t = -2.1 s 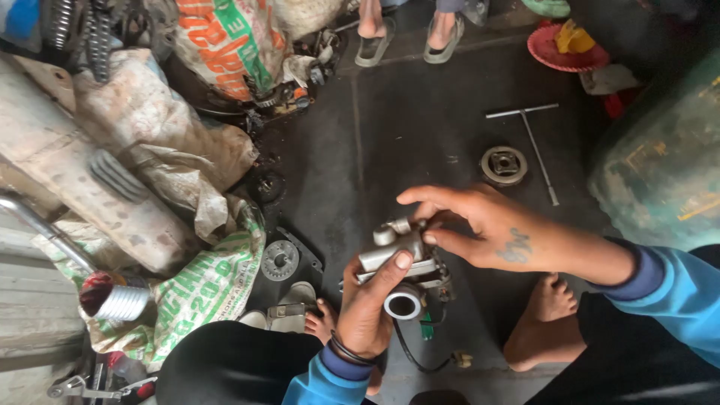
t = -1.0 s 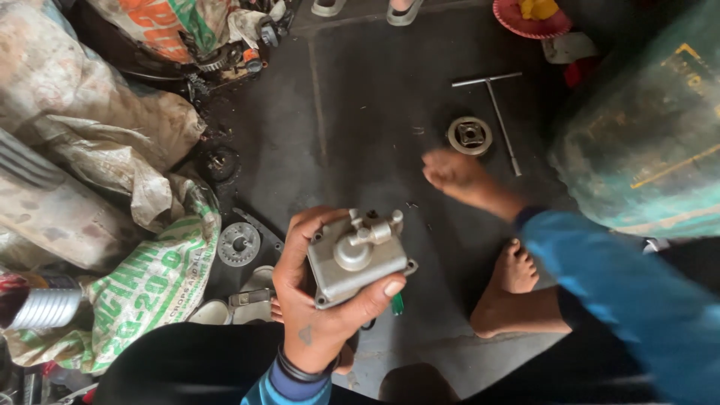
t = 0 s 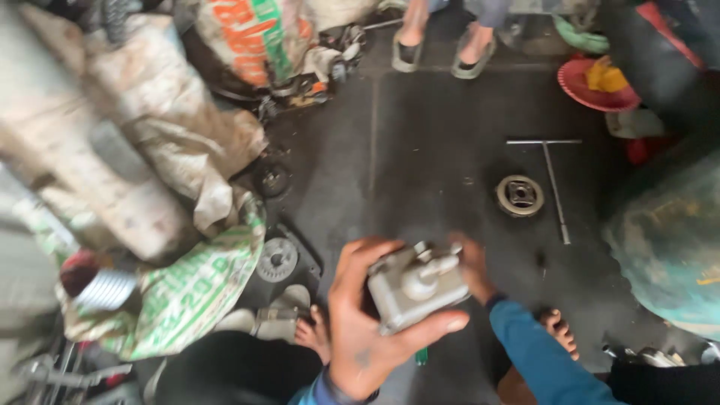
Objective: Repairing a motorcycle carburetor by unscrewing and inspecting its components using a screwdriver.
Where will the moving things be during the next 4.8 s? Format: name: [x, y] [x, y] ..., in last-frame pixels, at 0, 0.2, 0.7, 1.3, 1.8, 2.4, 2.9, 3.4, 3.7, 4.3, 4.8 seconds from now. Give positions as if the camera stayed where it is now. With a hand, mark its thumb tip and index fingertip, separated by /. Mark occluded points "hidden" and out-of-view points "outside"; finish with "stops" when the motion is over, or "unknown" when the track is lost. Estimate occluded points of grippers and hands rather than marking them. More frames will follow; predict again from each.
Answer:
silver metal carburetor: [417, 286] [436, 286] [410, 286] [407, 283] [421, 286] [430, 291] [437, 291] [430, 284] [407, 278] [410, 274] [413, 278]
green screwdriver handle: [421, 357] [421, 357] [421, 357] [421, 357] [421, 357] [421, 357] [421, 357] [423, 353] [442, 349] [556, 325] [455, 305]
steel screwdriver shaft: hidden hidden hidden hidden hidden hidden hidden hidden hidden [505, 379] [447, 359]
small screw: [440, 274] [432, 298] hidden hidden hidden hidden hidden hidden hidden hidden hidden
left hand: [459, 317]/[400, 248] [477, 317]/[414, 250] [453, 309]/[406, 257] [446, 303]/[400, 259] [452, 313]/[413, 261] [449, 322]/[421, 262] [469, 324]/[416, 263] [476, 315]/[403, 251] [444, 296]/[382, 249] [443, 291]/[393, 247] [434, 290]/[402, 262]
right hand: [446, 253]/[448, 244] [468, 184]/[481, 163] [414, 354]/[400, 345] [420, 359]/[405, 344] [472, 362]/[407, 341] [477, 364]/[425, 347] [485, 284]/[480, 234] [410, 350]/[429, 309] [441, 290]/[458, 267] [520, 272]/[525, 257] [438, 281]/[435, 286]

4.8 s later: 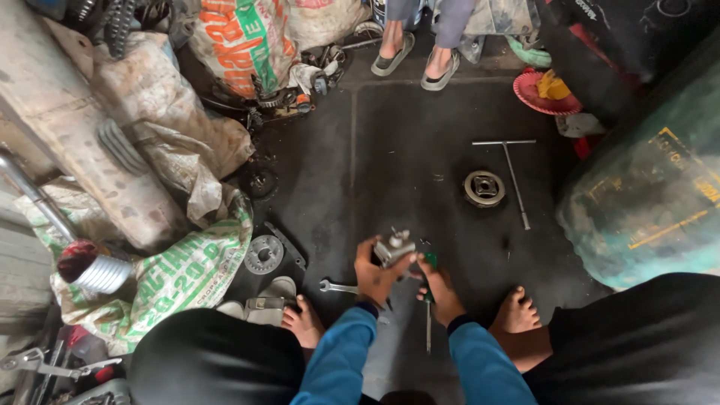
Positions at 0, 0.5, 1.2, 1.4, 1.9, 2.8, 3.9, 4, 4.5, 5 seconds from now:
silver metal carburetor: [395, 250] [414, 277] [411, 306] [407, 302] [400, 283] [413, 326] stops
green screwdriver handle: [430, 264] [433, 279] [438, 296] [431, 290] [427, 280] [419, 243] [388, 239] [389, 244] [355, 217] [404, 232]
steel screwdriver shaft: [429, 327] [431, 331] [430, 339] [430, 333] [438, 324] [418, 292] [374, 263] [376, 266] [363, 240] [406, 255]
open-ended steel wrench: [340, 288] [340, 288] [340, 288] [340, 288] [340, 288] [341, 284] hidden hidden [453, 225] [443, 256]
left hand: [412, 257]/[385, 237] [428, 280]/[404, 262] [417, 294]/[404, 289] [420, 289]/[406, 282] [408, 270]/[399, 255] [387, 275]/[389, 260] [368, 264]/[379, 272] [368, 267]/[380, 274] [369, 241]/[381, 246] [402, 249]/[408, 265]
right hand: [418, 257]/[416, 265] [431, 263]/[419, 275] [424, 285]/[423, 296] [423, 282]/[421, 292] [425, 288]/[423, 288] [419, 258]/[416, 257] unknown

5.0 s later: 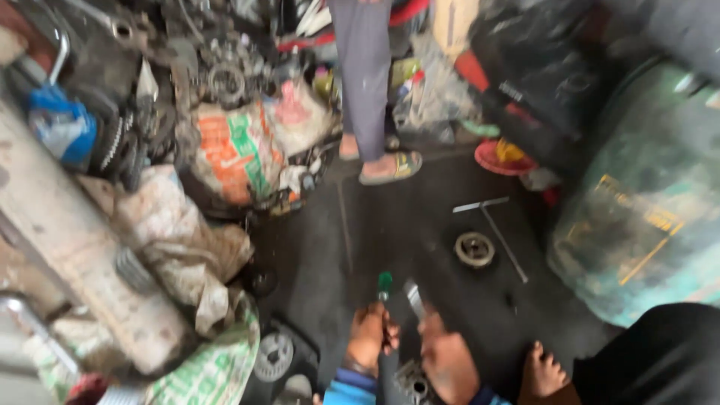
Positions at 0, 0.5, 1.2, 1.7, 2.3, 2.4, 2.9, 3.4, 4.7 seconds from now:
green screwdriver handle: [385, 286] [403, 306] [395, 257] [395, 257] [390, 272] [393, 250] [399, 320] [403, 340] [407, 345]
steel screwdriver shaft: [382, 308] [376, 297] [367, 280] [319, 306] [349, 310] [340, 278] [325, 276] [351, 280] [363, 303]
open-ended steel wrench: [416, 304] [407, 293] [466, 305] [493, 291] stops
left hand: [378, 303]/[386, 318] [391, 318]/[397, 333] [363, 299]/[373, 311] [332, 321]/[339, 317] [363, 326]/[365, 316] [359, 302]/[359, 287] [335, 280]/[342, 272] [358, 286]/[367, 281] [353, 297]/[364, 287]
right hand: [429, 353]/[423, 317] [413, 343]/[419, 291] [453, 322]/[455, 313] [473, 311]/[481, 298] [397, 278]/[398, 274] [404, 266]/[398, 261] [414, 319]/[400, 325] [409, 326]/[388, 333] [407, 335]/[411, 327]

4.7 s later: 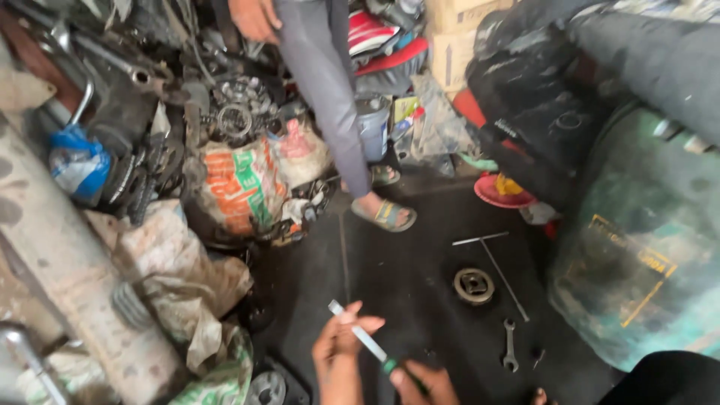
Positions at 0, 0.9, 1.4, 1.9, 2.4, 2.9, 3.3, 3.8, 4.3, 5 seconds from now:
silver metal carburetor: hidden hidden hidden hidden [392, 400] [385, 385] [382, 378] [401, 337] [408, 362] [401, 362]
green screwdriver handle: [403, 376] hidden hidden [399, 372] [432, 340] [410, 324] [418, 310] [463, 334] [449, 355] [444, 354]
steel screwdriver shaft: [358, 331] [373, 345] [374, 342] [374, 339] [410, 337] [394, 324] [398, 328] outside outside outside
left hand: [346, 325]/[358, 313] [352, 315]/[367, 315] [338, 301]/[351, 312] [333, 319]/[355, 324] [376, 382]/[351, 384] [386, 376]/[361, 371] [396, 357]/[369, 345] [427, 350]/[383, 317] [438, 383]/[381, 339] [437, 375]/[389, 330]

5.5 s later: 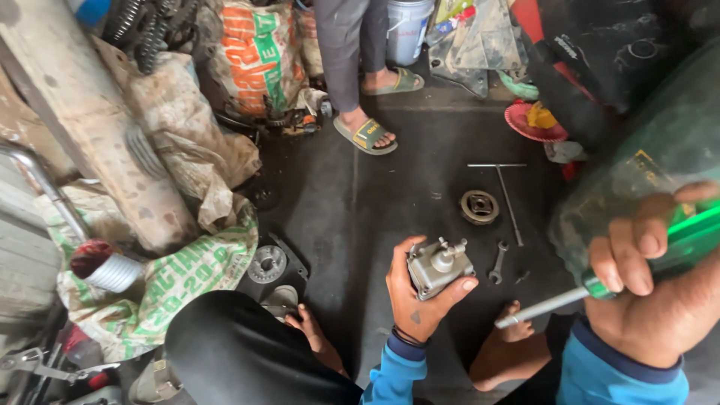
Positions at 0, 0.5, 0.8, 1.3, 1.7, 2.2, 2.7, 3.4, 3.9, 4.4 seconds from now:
silver metal carburetor: [440, 268] [452, 271] [451, 270] [447, 266] [431, 264] [421, 264] [419, 269] [416, 268] stops
green screwdriver handle: [669, 242] [564, 204] [562, 206] [548, 225] [493, 200] [478, 185] [447, 194] [456, 207] [476, 190] [449, 195]
steel screwdriver shaft: [542, 307] [466, 283] [461, 284] [450, 286] [437, 271] [431, 268] [430, 266] [429, 271] [432, 265] [427, 263]
left hand: [476, 281]/[429, 241] [491, 305]/[437, 240] [489, 298]/[436, 243] [484, 285]/[430, 242] [472, 277]/[419, 239] [464, 272]/[416, 239] [453, 266]/[415, 241] [450, 265]/[412, 241] stops
right hand: outside/[655, 230] [629, 189]/[551, 180] [627, 194]/[550, 183] [565, 238]/[583, 173] [451, 258]/[450, 213] [447, 253]/[453, 200] [429, 256]/[444, 209] [431, 265]/[435, 231] [438, 264]/[425, 247] [424, 267]/[420, 250]

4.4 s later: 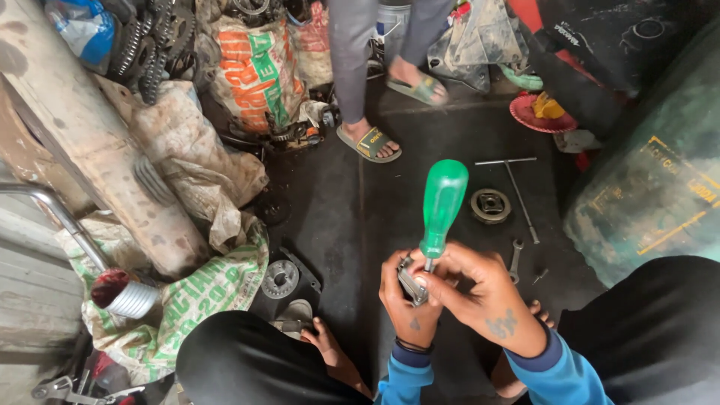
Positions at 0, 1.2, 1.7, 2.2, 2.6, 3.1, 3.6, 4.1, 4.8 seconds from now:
silver metal carburetor: [412, 280] [410, 281] [409, 285] [404, 282] [419, 272] [427, 266] [431, 263] [436, 266] [443, 273]
green screwdriver handle: [442, 205] [430, 224] [427, 220] [445, 216] [457, 224] [516, 209] [525, 202] [542, 230] [544, 285]
steel screwdriver shaft: [425, 276] [424, 281] [425, 279] [431, 278] [438, 280] [449, 271] [449, 268] [454, 280] [461, 292]
left hand: [447, 274]/[410, 252] [441, 276]/[410, 253] [441, 279]/[408, 258] [430, 278]/[403, 257] [442, 275]/[412, 250] [448, 269]/[414, 243] [458, 270]/[415, 242] [463, 275]/[425, 244] [469, 284]/[434, 251]
right hand: [422, 280]/[418, 263] [421, 282]/[414, 265] [418, 277]/[423, 271] [431, 284]/[421, 279] [429, 283]/[426, 278] [442, 284]/[439, 236] [454, 279]/[489, 197] [551, 248]/[525, 206] [558, 314]/[506, 267]

